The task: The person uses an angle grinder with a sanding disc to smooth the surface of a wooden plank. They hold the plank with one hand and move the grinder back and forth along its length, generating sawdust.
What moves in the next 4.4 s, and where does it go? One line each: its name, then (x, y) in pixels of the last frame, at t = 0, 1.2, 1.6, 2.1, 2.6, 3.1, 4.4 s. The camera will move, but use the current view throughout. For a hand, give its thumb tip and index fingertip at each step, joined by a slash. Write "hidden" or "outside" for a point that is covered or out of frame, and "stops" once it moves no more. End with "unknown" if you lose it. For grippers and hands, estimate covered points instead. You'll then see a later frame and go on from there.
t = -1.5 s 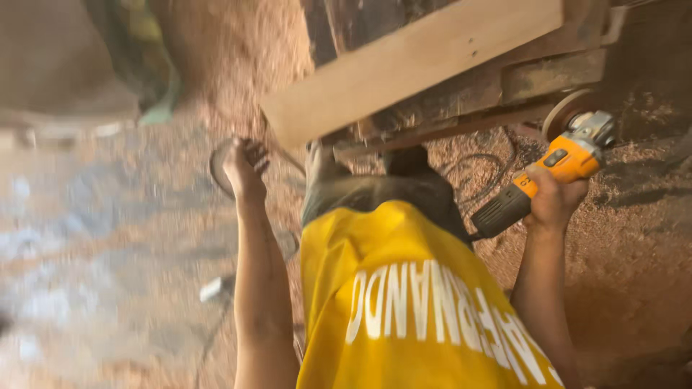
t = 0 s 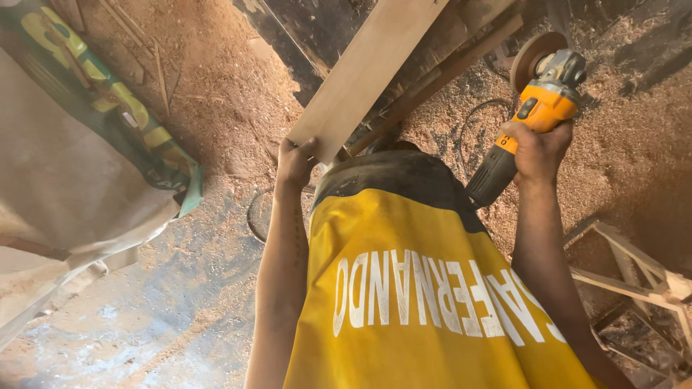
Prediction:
light wooden plank: (373, 59) (398, 39) (415, 27) (423, 27) (415, 21) (389, 47) (401, 40)
orange angle grinder with sanding disc: (535, 116) (518, 110) (453, 114) (369, 142) (383, 130) (460, 77) (468, 64)
left hand: (313, 137)/(314, 128) (319, 126)/(310, 112) (313, 118)/(311, 104) (316, 109)/(310, 100) (304, 112)/(301, 99) (289, 118)/(289, 116) (299, 114)/(299, 116)
right hand: (510, 124)/(544, 95) (490, 124)/(519, 87) (432, 135)/(449, 96) (364, 168)/(374, 120) (374, 156)/(389, 110) (442, 104)/(471, 58) (452, 88)/(486, 32)

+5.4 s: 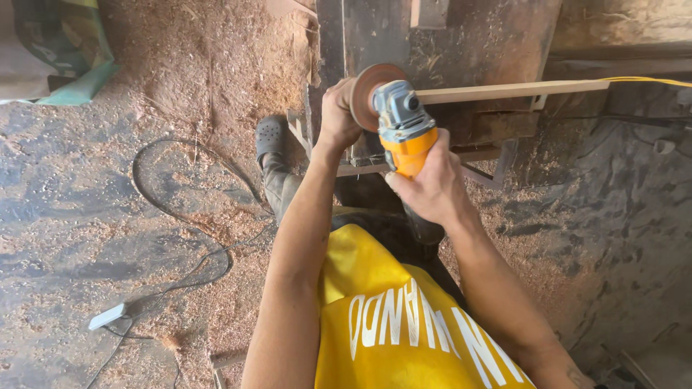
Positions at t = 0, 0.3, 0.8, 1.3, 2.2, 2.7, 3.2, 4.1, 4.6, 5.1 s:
light wooden plank: (476, 93) (481, 99) (479, 101) (489, 115) (502, 128) (500, 119) (502, 105) (471, 86) (468, 100) (487, 129)
orange angle grinder with sanding disc: (410, 151) (426, 163) (548, 158) (610, 176) (527, 212) (463, 184) (410, 169) (572, 136) (592, 154) (457, 190)
left hand: (380, 104)/(374, 88) (371, 101)/(369, 95) (377, 97)/(381, 96) (372, 98)/(379, 97) (383, 119)/(385, 106) (377, 123)/(377, 103) (370, 118)/(374, 106) (359, 95)/(359, 87) (345, 109)/(356, 99) (373, 123)/(384, 113)
right hand: (392, 174)/(423, 135) (408, 180)/(441, 145) (529, 165)/(551, 145) (598, 169)/(614, 163) (503, 217)/(534, 195) (436, 194)/(473, 168) (391, 186)/(425, 152) (558, 136)/(578, 124) (577, 156)/(591, 133) (440, 211)/(468, 169)

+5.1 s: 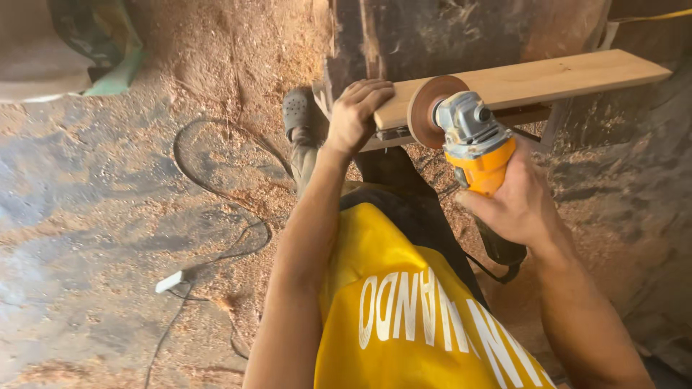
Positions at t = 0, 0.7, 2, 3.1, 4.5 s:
light wooden plank: (519, 84) (508, 82) (489, 55) (506, 27) (545, 4)
orange angle grinder with sanding disc: (482, 168) (448, 178) (594, 169) (564, 188) (602, 147)
left hand: (380, 100)/(391, 87) (379, 103)/(388, 85) (367, 125)/(360, 111) (346, 105)/(357, 49) (380, 52)/(377, 38)
right hand: (463, 194)/(495, 139) (434, 207)/(465, 161) (581, 164)/(592, 156) (558, 180)/(563, 176) (585, 160)/(594, 129)

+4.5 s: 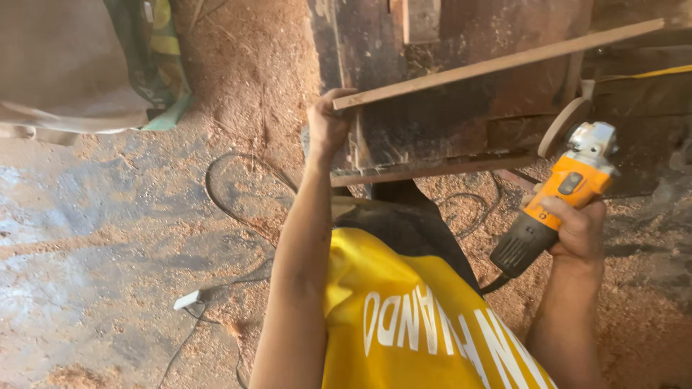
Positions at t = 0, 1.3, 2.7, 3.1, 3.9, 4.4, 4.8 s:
light wooden plank: (497, 65) outside (448, 36) (446, 47) (439, 18) (439, 6) outside
orange angle grinder with sanding disc: (564, 189) (349, 92) (604, 70) (627, 67) (469, 68) (385, 70) (333, 80)
left hand: (360, 105)/(357, 94) (321, 41)/(318, 27) (314, 61)/(319, 52) (317, 65)/(322, 58) (314, 43)/(317, 36) (310, 41)/(310, 33) (312, 43)/(310, 33)
right hand: (548, 201)/(557, 172) (330, 115)/(356, 76) (577, 81)/(604, 54) (599, 75)/(622, 51) (442, 87)/(483, 47) (364, 94)/(398, 50) (315, 106)/(341, 61)

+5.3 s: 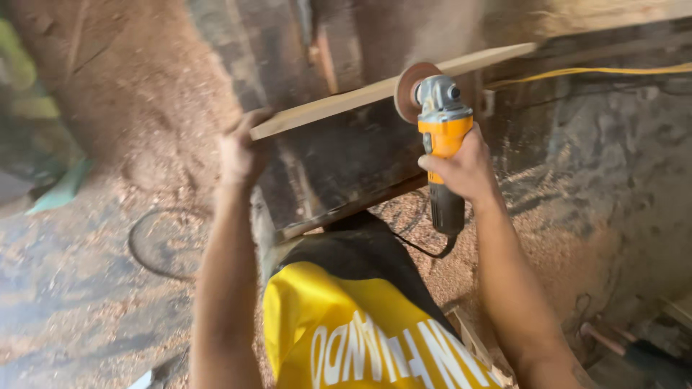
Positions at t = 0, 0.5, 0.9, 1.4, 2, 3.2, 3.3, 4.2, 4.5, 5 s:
light wooden plank: (389, 89) (398, 87) (407, 71) (403, 96) (389, 90) (376, 85) (372, 87) (385, 119) (382, 113) (410, 92)
orange angle grinder with sanding disc: (444, 140) (575, 100) (508, 158) (440, 195) (355, 179) (369, 173) (388, 169) (536, 162) (516, 181) (494, 197)
left hand: (265, 123)/(270, 112) (277, 116)/(275, 110) (273, 106)/(266, 92) (285, 106)/(289, 98) (275, 102)/(282, 91) (257, 107)/(262, 90) (248, 112)/(256, 93) (257, 126)/(258, 120) (249, 129)/(249, 121) (274, 128)/(289, 111)
right hand: (425, 160)/(444, 125) (553, 106)/(569, 91) (485, 166)/(500, 142) (417, 207)/(430, 177) (336, 206)/(353, 164) (349, 198)/(365, 158) (372, 193)/(382, 165) (520, 166)/(528, 156) (498, 186)/(513, 168) (475, 198)/(492, 181)

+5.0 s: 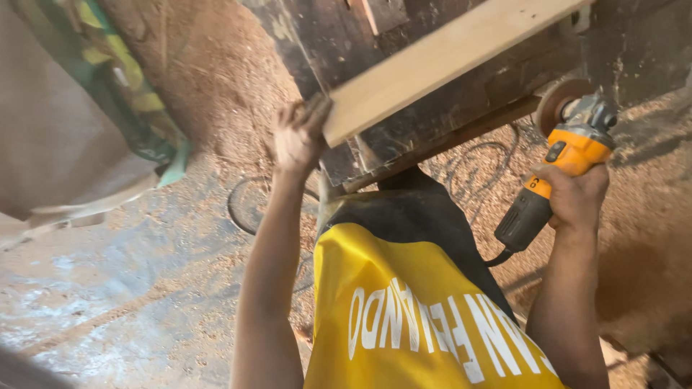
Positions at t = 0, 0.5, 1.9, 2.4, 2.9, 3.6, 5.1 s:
light wooden plank: (454, 54) (412, 45) (449, 1) outside (414, 9) outside (447, 29)
orange angle grinder with sanding disc: (564, 162) (547, 144) (359, 114) (546, 22) outside (413, 94) (642, 29)
left hand: (318, 117)/(329, 99) (318, 119)/(314, 109) (319, 66)/(317, 60) (311, 67)/(307, 59) (293, 74)/(283, 64) (311, 60)/(305, 48) (315, 84)/(310, 75)
right hand: (540, 165)/(562, 143) (522, 149)/(543, 125) (348, 134)/(368, 94) (516, 40)/(542, 5) outside (394, 114)/(417, 75) (618, 36)/(644, 24)

